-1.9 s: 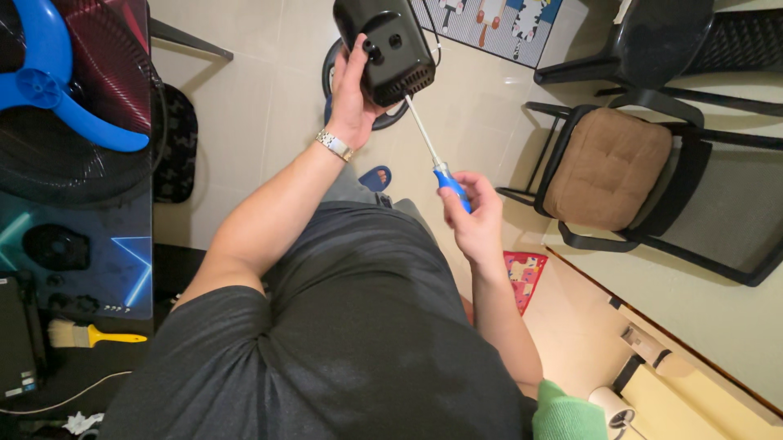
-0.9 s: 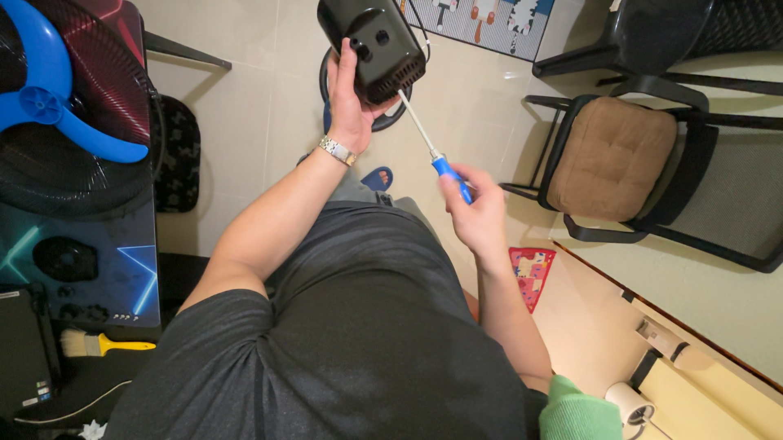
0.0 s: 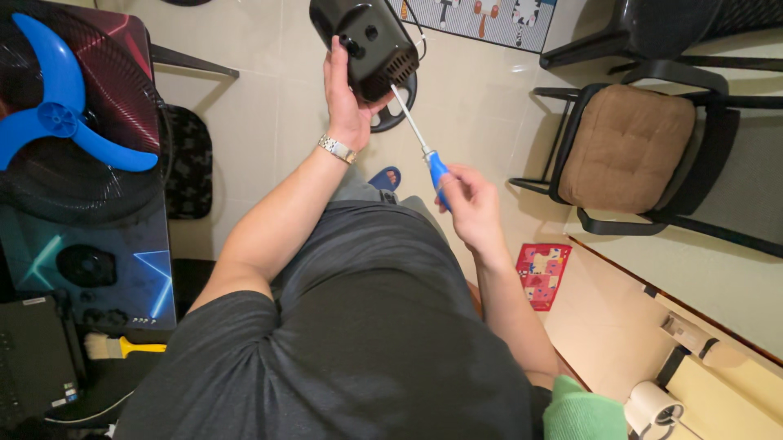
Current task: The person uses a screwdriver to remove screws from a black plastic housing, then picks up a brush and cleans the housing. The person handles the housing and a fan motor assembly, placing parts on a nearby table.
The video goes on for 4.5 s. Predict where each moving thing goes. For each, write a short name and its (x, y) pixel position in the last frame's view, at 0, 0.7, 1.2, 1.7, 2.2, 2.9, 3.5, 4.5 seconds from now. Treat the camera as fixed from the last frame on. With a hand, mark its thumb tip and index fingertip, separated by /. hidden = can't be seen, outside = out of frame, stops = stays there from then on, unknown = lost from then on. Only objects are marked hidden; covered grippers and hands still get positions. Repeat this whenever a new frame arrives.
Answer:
right hand: (439, 178)/(438, 171) (457, 167)/(453, 164) (442, 176)/(457, 161) (447, 173)/(444, 164) (438, 178)/(450, 164) (431, 184)/(420, 180) (442, 178)/(441, 172) (448, 177)/(449, 166)

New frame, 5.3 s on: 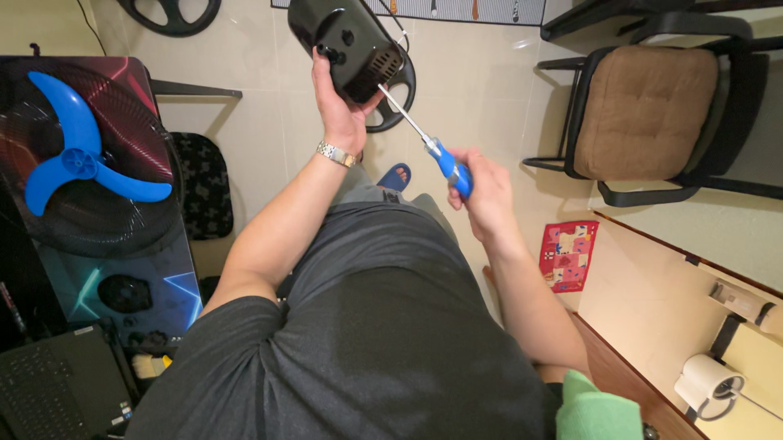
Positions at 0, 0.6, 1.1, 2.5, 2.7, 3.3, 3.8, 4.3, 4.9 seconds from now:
blue-handled screwdriver: (428, 142) (417, 151) stops
right hand: (455, 157)/(446, 152) (431, 175)/(427, 164) (432, 173)/(427, 164) (433, 176)/(428, 166) (428, 179)/(423, 171) (432, 176)/(425, 176) (426, 185)/(425, 171) (433, 179)/(433, 167) (436, 178)/(433, 167)

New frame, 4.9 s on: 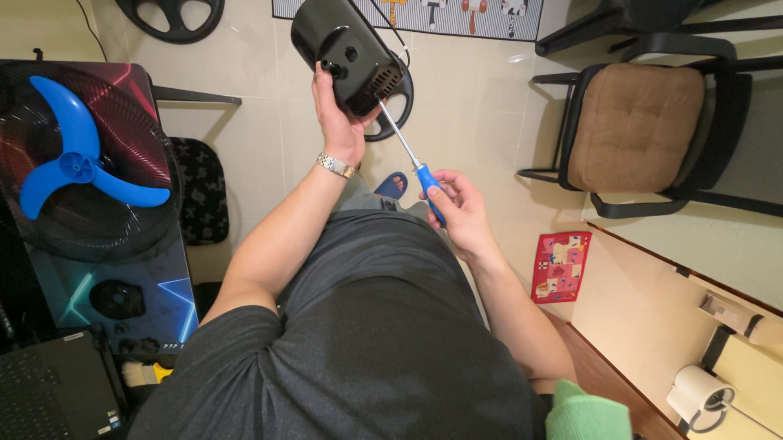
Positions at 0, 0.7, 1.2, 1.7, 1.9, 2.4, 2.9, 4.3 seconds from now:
blue-handled screwdriver: (417, 165) (418, 164) (419, 165) (418, 165) (417, 165) (418, 166) (416, 166) (439, 132)
left hand: (321, 73)/(330, 60) (322, 74)/(329, 61) (321, 73)/(330, 60) (321, 74)/(330, 60) (320, 71)/(335, 62) (315, 68)/(349, 62) (320, 73)/(336, 63) (319, 69)/(335, 60)
right hand: (432, 189)/(430, 178) (436, 186)/(430, 178) (436, 186)/(430, 178) (436, 186)/(430, 178) (435, 186)/(429, 177) (435, 187)/(428, 179) (433, 187)/(427, 179) (418, 154)/(426, 158)

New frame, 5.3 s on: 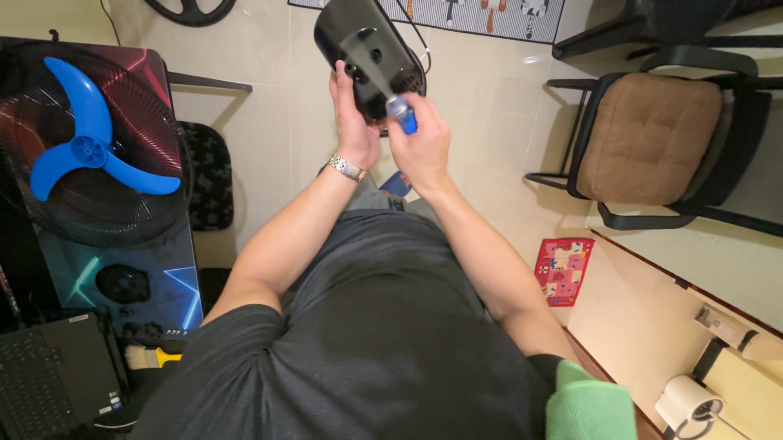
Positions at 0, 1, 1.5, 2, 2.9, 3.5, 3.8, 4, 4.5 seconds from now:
blue-handled screwdriver: (394, 101) (442, 86) (440, 96) (448, 91) (441, 73) (450, 86) (465, 91) (445, 86) (432, 72)
left hand: (336, 69)/(346, 55) (341, 73)/(347, 60) (339, 76)/(368, 64) (338, 72)/(353, 63) (318, 59)/(369, 57) (323, 58)/(368, 62) (322, 61)/(366, 64) (319, 58)/(367, 66) (335, 61)/(384, 70)
right hand: (394, 106)/(400, 100) (395, 97)/(429, 72) (399, 115)/(428, 85) (417, 97)/(427, 87) (408, 76)/(413, 88) (418, 89)/(416, 92) (434, 93)/(430, 92) (416, 91)/(412, 91) (395, 81)/(411, 95)

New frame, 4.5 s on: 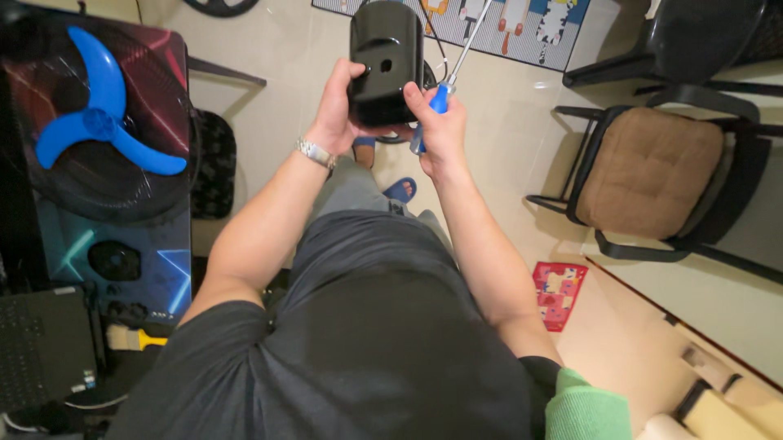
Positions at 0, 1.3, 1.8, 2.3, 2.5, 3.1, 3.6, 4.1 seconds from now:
blue-handled screwdriver: (448, 83) (460, 78) (450, 85) (451, 81) (454, 81) (459, 85) (462, 91) (454, 83)
left hand: (356, 62)/(401, 77) (352, 64)/(384, 70) (344, 64)/(374, 73) (374, 145)/(346, 71) (378, 145)/(347, 74) (374, 124)/(348, 74) (377, 117)/(348, 67) (386, 112)/(353, 67)
right hand: (411, 88)/(425, 104) (427, 88)/(434, 98) (419, 91)/(425, 108) (425, 80)/(424, 98) (422, 84)/(432, 102) (420, 87)/(433, 106) (428, 93)/(433, 106) (422, 83)/(428, 100)

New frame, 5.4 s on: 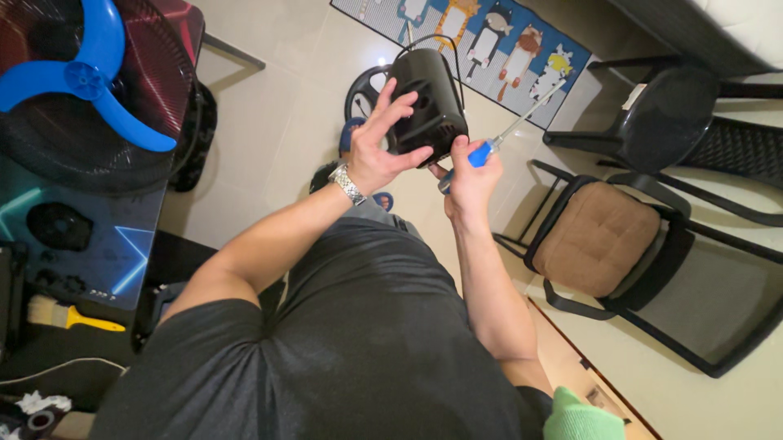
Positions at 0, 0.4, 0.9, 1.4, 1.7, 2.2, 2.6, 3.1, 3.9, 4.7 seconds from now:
blue-handled screwdriver: (494, 142) (495, 142) (498, 140) (478, 161) (445, 163) (436, 170) (443, 178) (471, 163) (472, 167) (482, 165)
left hand: (425, 151)/(408, 111) (424, 156)/(402, 101) (418, 148)/(392, 67) (427, 148)/(408, 72) (400, 125)/(406, 93) (397, 104)/(387, 60) (396, 113)/(391, 73) (395, 102)/(393, 76) (404, 109)/(399, 86) (399, 114)/(404, 86)
right hand: (462, 137)/(464, 153) (464, 136)/(467, 152) (465, 134)/(466, 151) (418, 166)/(475, 127) (396, 171)/(436, 167) (398, 167)/(426, 179) (407, 170)/(429, 186) (422, 162)/(463, 128) (423, 166)/(447, 162) (429, 162)/(452, 170)

